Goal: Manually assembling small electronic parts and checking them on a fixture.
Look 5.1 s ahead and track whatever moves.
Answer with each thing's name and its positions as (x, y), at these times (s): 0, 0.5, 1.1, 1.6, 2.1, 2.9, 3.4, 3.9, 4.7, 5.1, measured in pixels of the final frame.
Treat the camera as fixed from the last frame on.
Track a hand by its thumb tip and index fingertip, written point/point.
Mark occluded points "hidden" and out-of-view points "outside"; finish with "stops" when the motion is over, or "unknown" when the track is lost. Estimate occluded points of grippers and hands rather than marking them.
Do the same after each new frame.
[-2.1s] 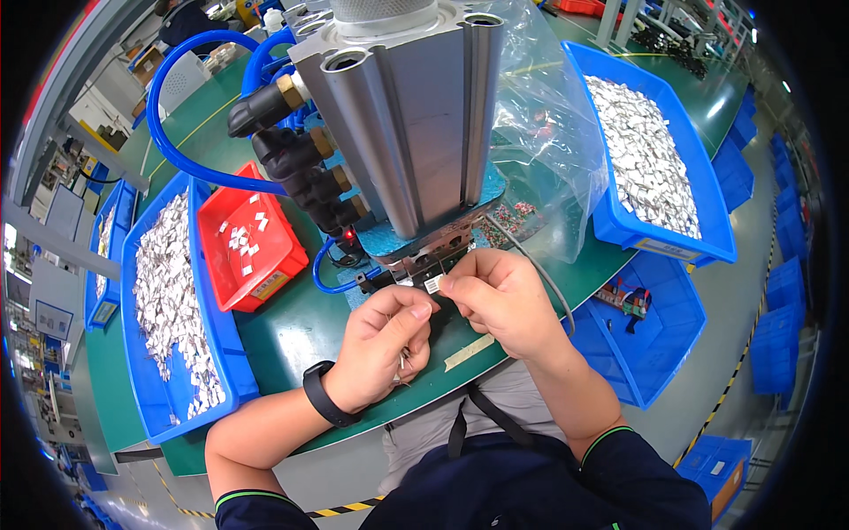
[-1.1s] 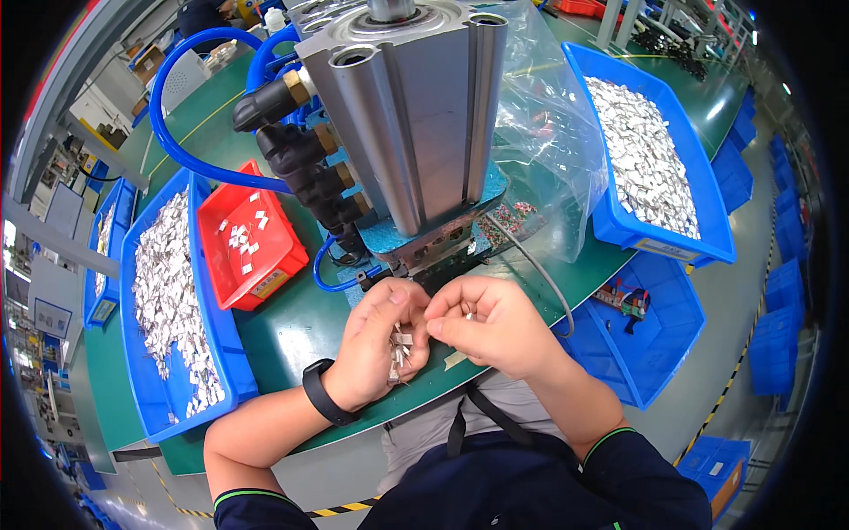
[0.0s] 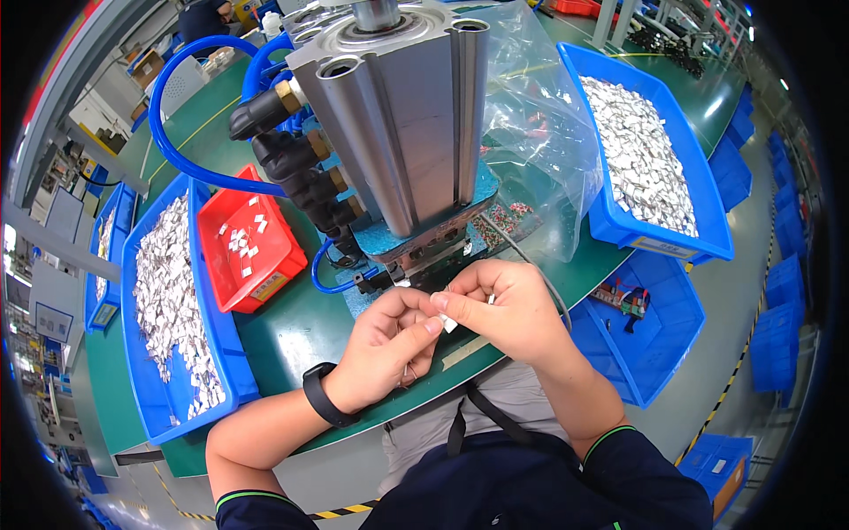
small white component with wire lead: (448, 322) (444, 316) (434, 302) (432, 289) (434, 289) (452, 314) hidden hidden hidden hidden
small white component with wire lead: hidden hidden hidden hidden hidden hidden hidden hidden (442, 311) (449, 282)
handful of small white wired components: (405, 372) (412, 374) (405, 372) (403, 367) stops
left hand: (436, 324)/(436, 308) (434, 318)/(436, 314) (421, 310)/(421, 313) (420, 310)/(423, 313) unknown
right hand: (441, 300)/(449, 299) (436, 296)/(449, 301) (446, 302)/(439, 303) (447, 277)/(444, 292) (449, 278)/(449, 289) (457, 291)/(452, 298) (442, 351)/(445, 344) (417, 345)/(425, 341) (446, 317)/(446, 321) (457, 277)/(471, 292)

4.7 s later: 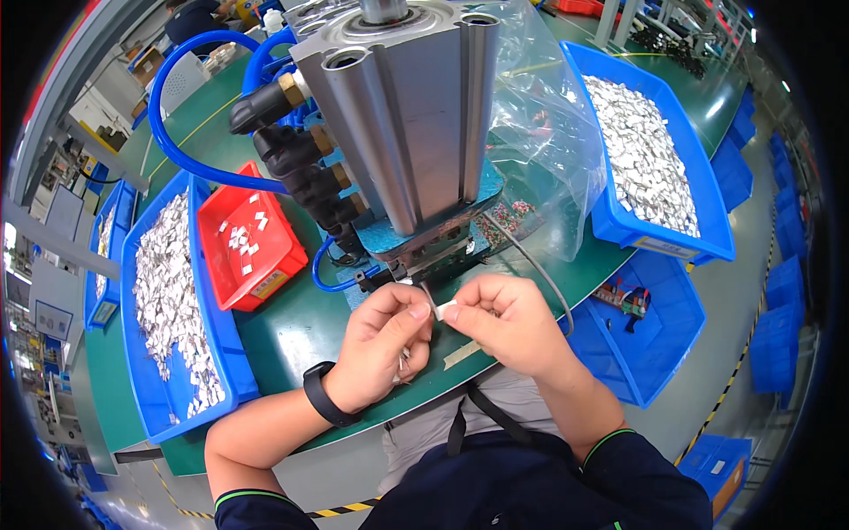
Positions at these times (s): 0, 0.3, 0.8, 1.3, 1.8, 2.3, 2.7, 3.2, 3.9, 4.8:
small white component with wire lead: (444, 310) (451, 281) (448, 275) (448, 275) (439, 311) hidden hidden hidden hidden hidden
small white component with wire lead: hidden hidden hidden hidden hidden hidden hidden (446, 315) (439, 306) (438, 287)
left hand: (419, 308)/(426, 311) (421, 308)/(430, 315) (420, 309)/(427, 317) (421, 311)/(428, 319) (423, 309)/(433, 308) (407, 297)/(426, 307) (403, 293)/(424, 304) (426, 309)/(434, 316) (426, 311)/(428, 316) (423, 305)/(431, 308)
right hand: (448, 316)/(448, 320) (459, 276)/(473, 291) (458, 272)/(468, 282) (453, 269)/(465, 283) (441, 310)/(450, 312) (443, 331)/(448, 329) (410, 359)/(406, 349) (442, 295)/(443, 293) (450, 299)/(443, 303) (452, 277)/(455, 290)

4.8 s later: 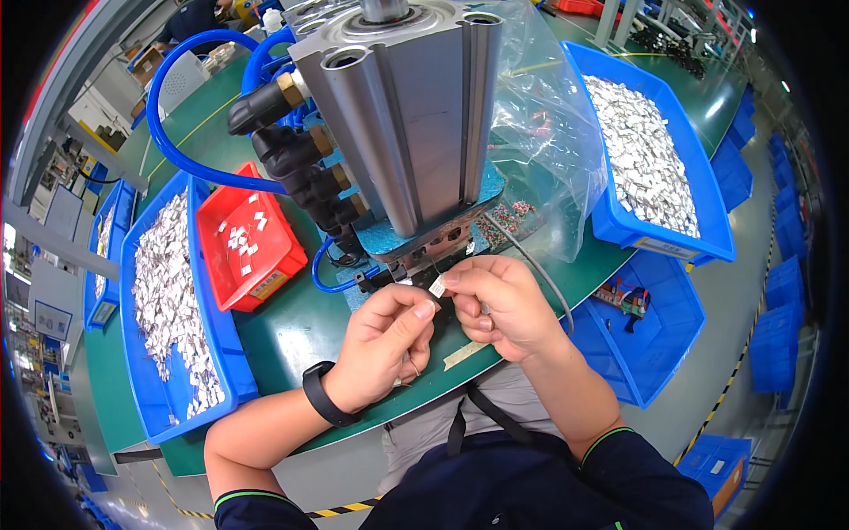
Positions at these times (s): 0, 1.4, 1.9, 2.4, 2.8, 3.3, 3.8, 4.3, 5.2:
small white component with wire lead: (438, 288) (442, 312) hidden hidden hidden hidden hidden hidden hidden
small white component with wire lead: hidden hidden hidden hidden (436, 304) (438, 291) (439, 288) (436, 286) hidden
left hand: (423, 305)/(430, 309) (423, 308)/(428, 312) (407, 296)/(421, 307) (424, 311)/(438, 318) (418, 306)/(429, 309) (420, 306)/(426, 305) (419, 307)/(427, 305) (420, 307)/(427, 307) (409, 299)/(427, 309)
right hand: (452, 277)/(454, 291) (443, 302)/(443, 298) (421, 388)/(417, 366) (441, 296)/(442, 297) (452, 306)/(449, 307) (448, 282)/(458, 294) (450, 276)/(468, 290) (451, 277)/(459, 288) (457, 311)/(457, 311)

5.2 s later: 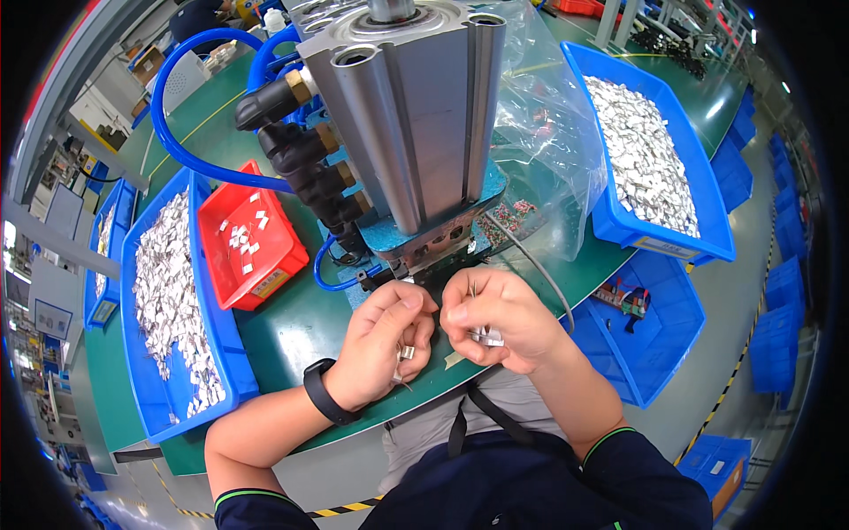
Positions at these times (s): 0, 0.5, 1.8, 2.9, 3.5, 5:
small white component with wire lead: hidden hidden (440, 332) (445, 318) (446, 328) (446, 306)
left hand: (411, 297)/(428, 308) (409, 294)/(425, 304) (438, 305)/(453, 325) (426, 303)/(436, 303) (423, 300)/(433, 315) (423, 299)/(440, 299)
right hand: (458, 310)/(459, 309) (416, 365)/(411, 344) (458, 330)/(462, 331) (456, 311)/(458, 314) (457, 322)/(463, 325) (456, 297)/(458, 303)

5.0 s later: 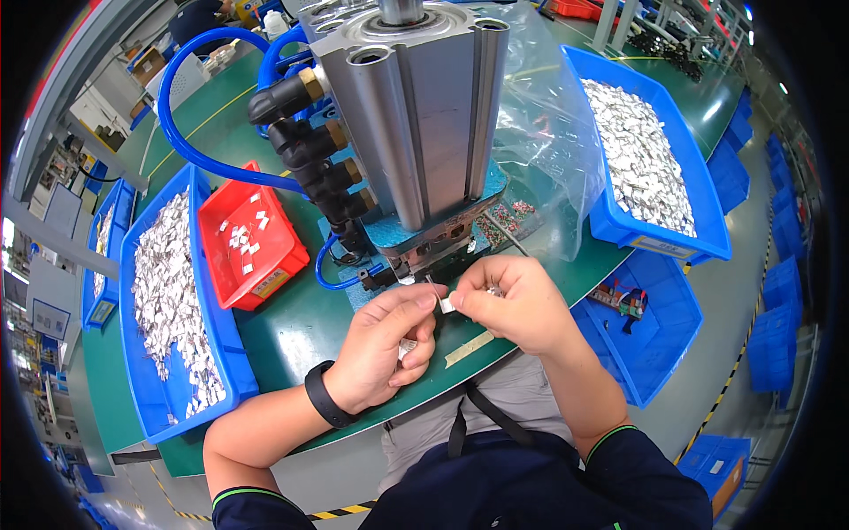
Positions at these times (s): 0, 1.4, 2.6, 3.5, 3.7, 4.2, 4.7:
small white component with wire lead: hidden hidden (449, 313) (450, 274) (450, 274) (451, 273) (447, 313)
left hand: (424, 298)/(440, 298) (428, 301)/(446, 304) (431, 309)/(436, 307) (418, 297)/(437, 316) (420, 296)/(437, 318) (420, 298)/(435, 318) (430, 305)/(444, 305)
right hand: (456, 296)/(459, 302) (426, 342)/(425, 338) (454, 317)/(456, 318) (462, 268)/(468, 277) (463, 265)/(469, 275) (465, 265)/(467, 273) (458, 306)/(457, 309)

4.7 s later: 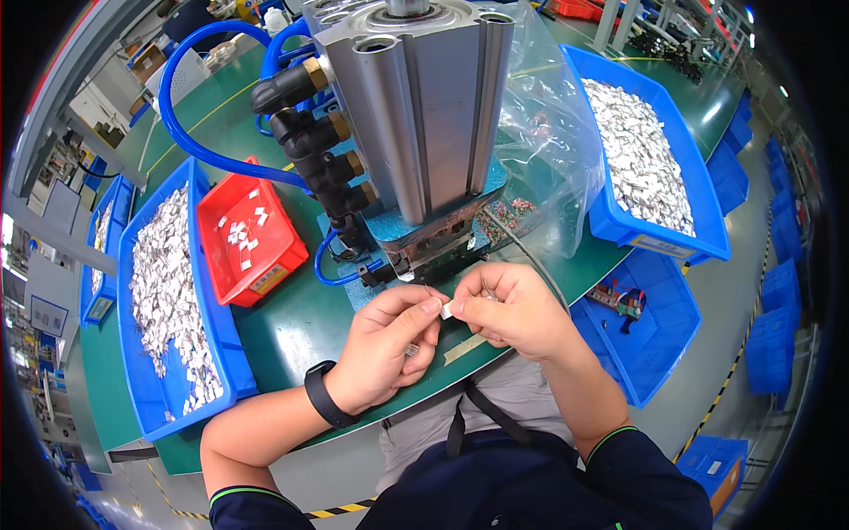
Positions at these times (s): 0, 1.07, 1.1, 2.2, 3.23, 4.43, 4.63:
right hand: (457, 304)/(455, 306) (430, 355)/(431, 344) (428, 358)/(431, 346) (449, 319)/(449, 320) unknown

